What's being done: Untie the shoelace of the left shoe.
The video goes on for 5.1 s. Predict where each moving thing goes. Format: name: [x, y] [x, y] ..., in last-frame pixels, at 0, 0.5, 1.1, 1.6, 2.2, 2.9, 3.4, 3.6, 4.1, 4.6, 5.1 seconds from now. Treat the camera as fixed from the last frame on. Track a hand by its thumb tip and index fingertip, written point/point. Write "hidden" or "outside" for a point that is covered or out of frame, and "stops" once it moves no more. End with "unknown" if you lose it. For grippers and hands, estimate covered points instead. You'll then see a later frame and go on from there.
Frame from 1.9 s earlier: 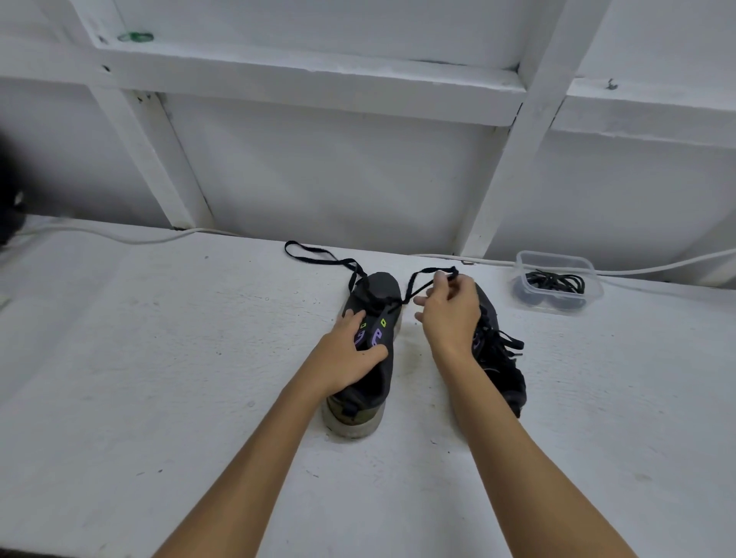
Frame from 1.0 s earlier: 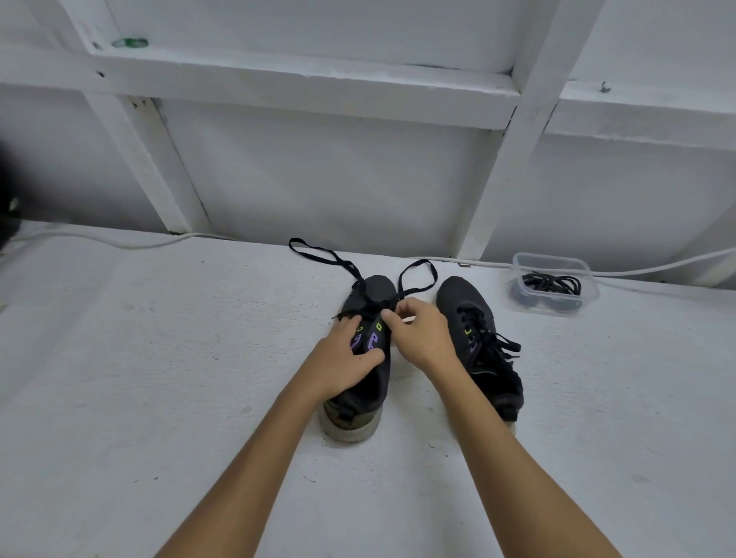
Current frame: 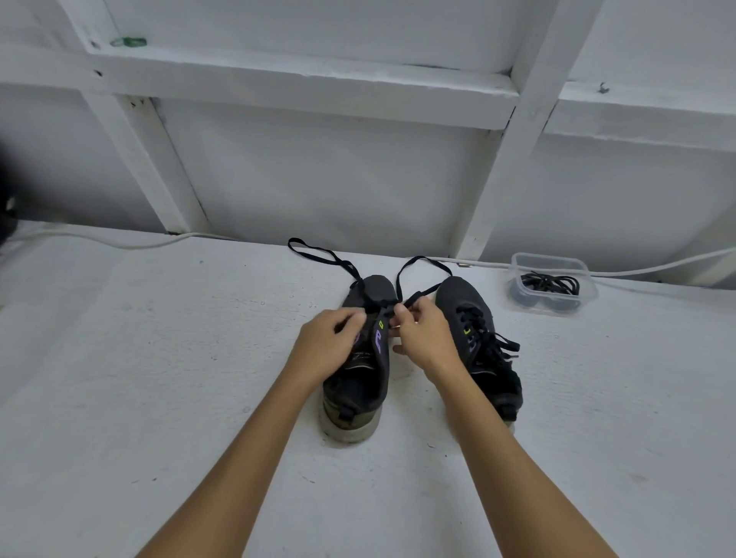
black sneaker: [362, 358] [361, 358] [362, 357] [379, 358] stops
black shoelace: [392, 301] [390, 302] [390, 301] [379, 298] [376, 298] [373, 302] [372, 305] [356, 300] stops
left hand: [364, 314]/[366, 308] [371, 316]/[377, 315] [357, 314]/[353, 319] [351, 327]/[346, 333] [353, 312]/[353, 313] [343, 312]/[345, 311] [351, 313]/[348, 311] [328, 290]/[328, 294] [328, 294]/[330, 297] [349, 306]/[347, 307] [355, 313]/[352, 309]
right hand: [401, 304]/[398, 316] [394, 309]/[389, 314] [402, 304]/[403, 318] [384, 309]/[378, 315] [357, 350]/[368, 328] [360, 348]/[370, 331] [366, 345]/[377, 320] stops

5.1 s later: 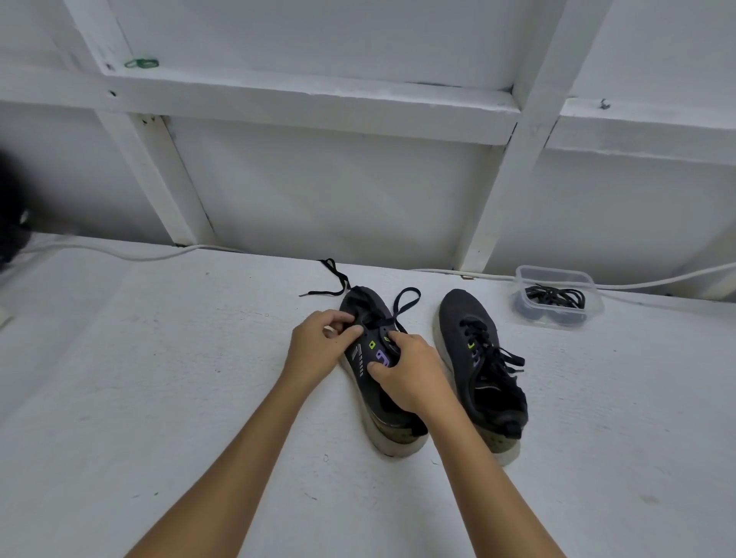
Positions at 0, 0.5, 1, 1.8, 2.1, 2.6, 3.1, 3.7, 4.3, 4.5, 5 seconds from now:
black shoelace: [362, 313] [339, 296] [339, 294] [343, 293] [335, 289] [331, 293] [318, 289] [323, 293] [330, 292] stops
left hand: [358, 326]/[355, 322] [308, 311]/[303, 309] [354, 320]/[353, 322] [362, 327]/[365, 316] [316, 293]/[321, 293] [349, 327]/[350, 324] [294, 294]/[299, 299] [304, 301]/[309, 305] [370, 327]/[351, 325] [361, 329]/[353, 335] [350, 338]/[360, 329]
right hand: [372, 359]/[382, 338] [374, 360]/[382, 345] [371, 360]/[379, 345] [371, 359]/[378, 344] [373, 359]/[381, 344] [372, 360]/[379, 350] [372, 359]/[382, 340] [373, 358]/[385, 335] [383, 333]/[389, 327] [398, 334]/[385, 325] [371, 328]/[364, 321]

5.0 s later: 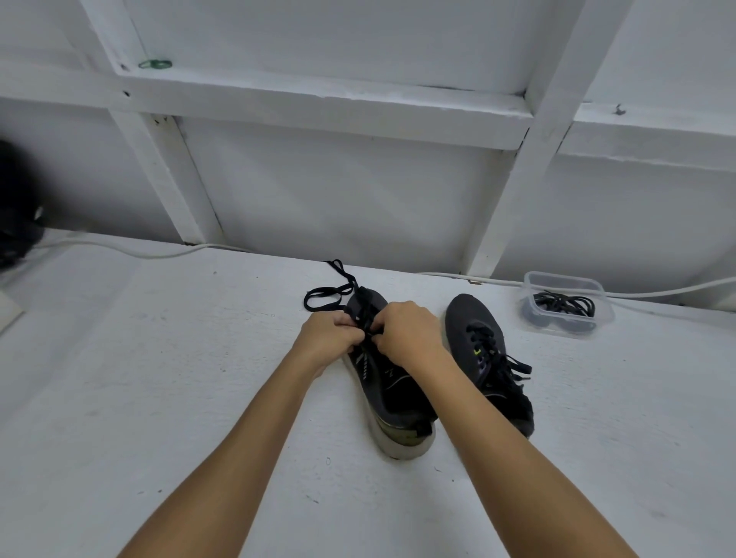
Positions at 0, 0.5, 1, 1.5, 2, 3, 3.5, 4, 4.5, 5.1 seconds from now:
black sneaker: [388, 373] [388, 373] [388, 373] [382, 373] [345, 379] stops
black shoelace: [336, 293] [335, 293] [335, 294] [340, 293] [346, 295] [350, 296] [345, 294] [361, 295] [380, 292] [380, 292]
left hand: [356, 341]/[366, 332] [355, 330]/[356, 329] [348, 321]/[349, 325] [354, 320]/[335, 318] [374, 334]/[356, 318] [366, 349]/[359, 313] [365, 347]/[369, 315] [366, 349]/[357, 313] stops
right hand: [377, 331]/[369, 324] [371, 329]/[366, 332] [368, 328]/[364, 328] [396, 335]/[398, 339] [382, 327]/[382, 326] [393, 311]/[396, 323] [378, 326]/[381, 326] [400, 314]/[406, 335] [431, 286]/[428, 292] [419, 292]/[416, 296]

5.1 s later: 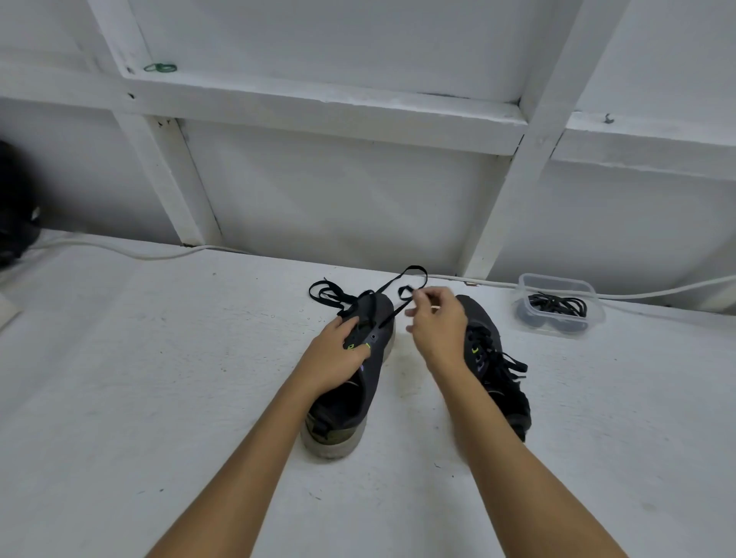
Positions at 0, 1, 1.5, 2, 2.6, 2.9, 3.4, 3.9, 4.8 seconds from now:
black shoelace: [379, 292] [376, 305] [376, 317] [377, 312] [392, 315] [400, 317] stops
left hand: [368, 349]/[359, 315] [370, 348]/[362, 316] [370, 348]/[362, 316] [366, 347]/[359, 315] [363, 334]/[371, 324] [366, 329]/[372, 329] [372, 324]/[374, 327] stops
right hand: [418, 292]/[415, 296] [403, 298]/[398, 314] [439, 279]/[433, 291] [379, 318]/[383, 328] [400, 331]/[390, 327] [384, 332]/[383, 325] [389, 327]/[384, 330] [386, 332]/[381, 333] [393, 330]/[387, 335]

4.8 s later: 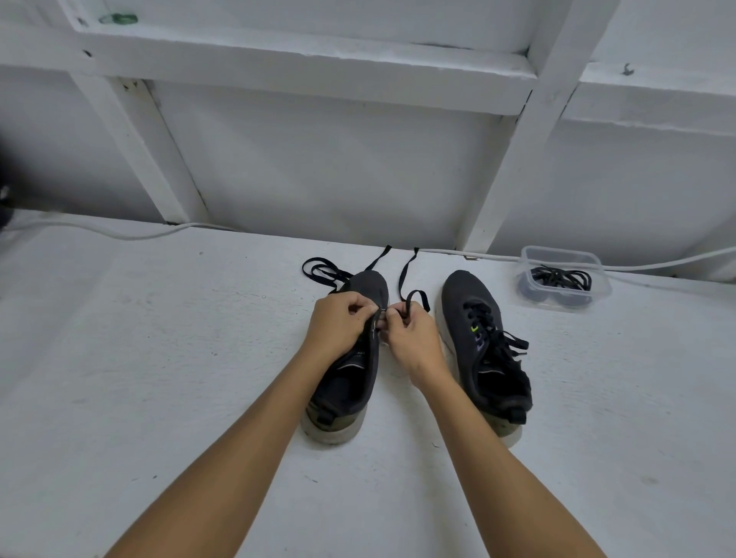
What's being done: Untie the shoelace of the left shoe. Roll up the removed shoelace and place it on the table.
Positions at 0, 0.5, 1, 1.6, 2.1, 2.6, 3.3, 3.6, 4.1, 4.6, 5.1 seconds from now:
black shoelace: [400, 296] [398, 292] [433, 251] [470, 258] [541, 236] [543, 194] [557, 165] [508, 249] [507, 250] [522, 198] [527, 166]
left hand: [371, 306]/[373, 308] [369, 306]/[372, 306] [391, 254]/[408, 232] [473, 237]/[459, 258] [514, 284]/[492, 303] [496, 233]/[506, 264] [533, 267]/[520, 293] [505, 186]/[510, 203] [511, 204]/[506, 222] [516, 246]/[488, 263] [522, 289]/[510, 310]
right hand: [390, 309]/[383, 314] [395, 299]/[388, 305] [438, 276]/[426, 278] [487, 270]/[466, 287] [671, 104]/[528, 166] outside/[522, 173] [712, 74]/[509, 151] [643, 149]/[463, 247] [600, 166]/[457, 249] [619, 114]/[476, 193] [664, 92]/[491, 155]

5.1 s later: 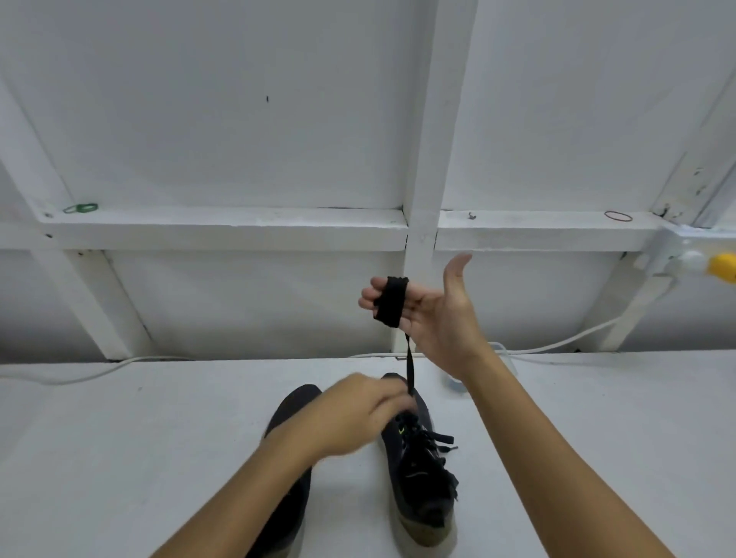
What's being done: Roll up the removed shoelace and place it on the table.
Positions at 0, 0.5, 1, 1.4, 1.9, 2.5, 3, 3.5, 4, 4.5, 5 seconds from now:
black shoelace: [392, 303] [391, 334] [375, 388] [426, 371] [483, 422] [528, 453] [549, 459] [539, 457] [531, 445] [526, 445] [530, 449]
left hand: [409, 397]/[406, 416] [369, 329]/[381, 339] [382, 333]/[382, 340] [408, 363]/[429, 370] [473, 425]/[470, 420] [514, 446]/[522, 433] [540, 451]/[550, 453] [531, 452]/[537, 460] [518, 439]/[530, 446] [513, 436]/[516, 433] [514, 428]/[513, 434]
right hand: [459, 254]/[367, 295] [458, 270]/[356, 328] [423, 313]/[342, 392] [461, 311]/[411, 369] [498, 369]/[509, 430] [544, 408]/[548, 450] [569, 419]/[562, 455] [573, 425]/[536, 448] [532, 422]/[528, 440] [533, 435]/[532, 436] [545, 434]/[544, 430]

